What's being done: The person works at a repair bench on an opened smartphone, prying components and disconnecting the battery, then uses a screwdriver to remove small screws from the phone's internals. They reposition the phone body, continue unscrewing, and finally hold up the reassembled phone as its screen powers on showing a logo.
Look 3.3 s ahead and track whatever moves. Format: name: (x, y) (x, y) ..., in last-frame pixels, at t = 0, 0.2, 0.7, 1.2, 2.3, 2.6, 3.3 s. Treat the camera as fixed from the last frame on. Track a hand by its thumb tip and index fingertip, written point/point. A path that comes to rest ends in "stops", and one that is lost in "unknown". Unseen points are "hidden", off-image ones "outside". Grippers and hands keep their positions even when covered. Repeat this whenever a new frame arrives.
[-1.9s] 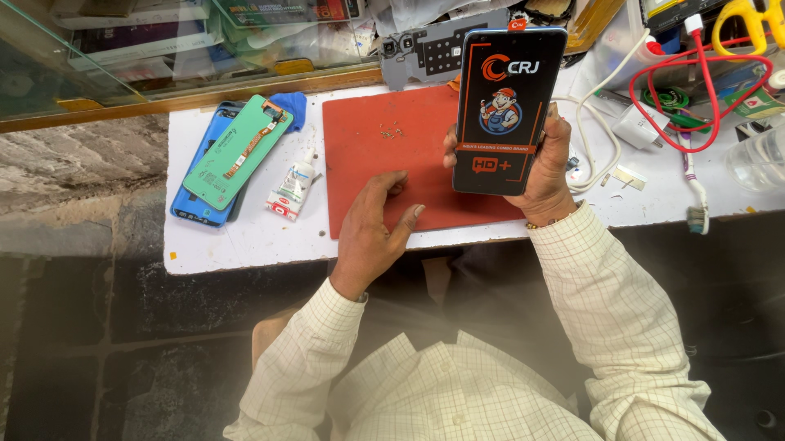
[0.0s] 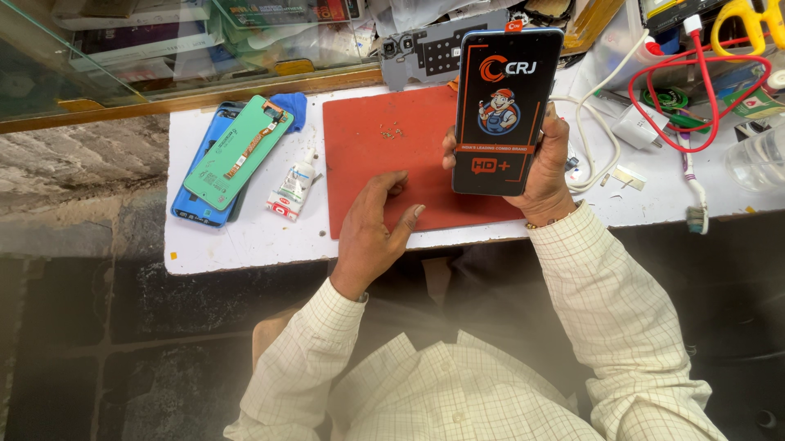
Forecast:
blue smartphone with CRJ screen film: (504, 111) (500, 111) (499, 115) (498, 116) (505, 102) (513, 98) (438, 168)
left hand: (419, 209)/(402, 176) (419, 209)/(402, 175) (420, 210)/(401, 176) (419, 209)/(402, 175) (419, 209)/(400, 175) (416, 210)/(399, 176) (374, 200)/(355, 172)
right hand: (555, 115)/(476, 94) (555, 112)/(472, 89) (553, 112)/(468, 96) (552, 110)/(466, 90) (553, 112)/(480, 89) (551, 120)/(489, 82) (452, 210)/(443, 149)

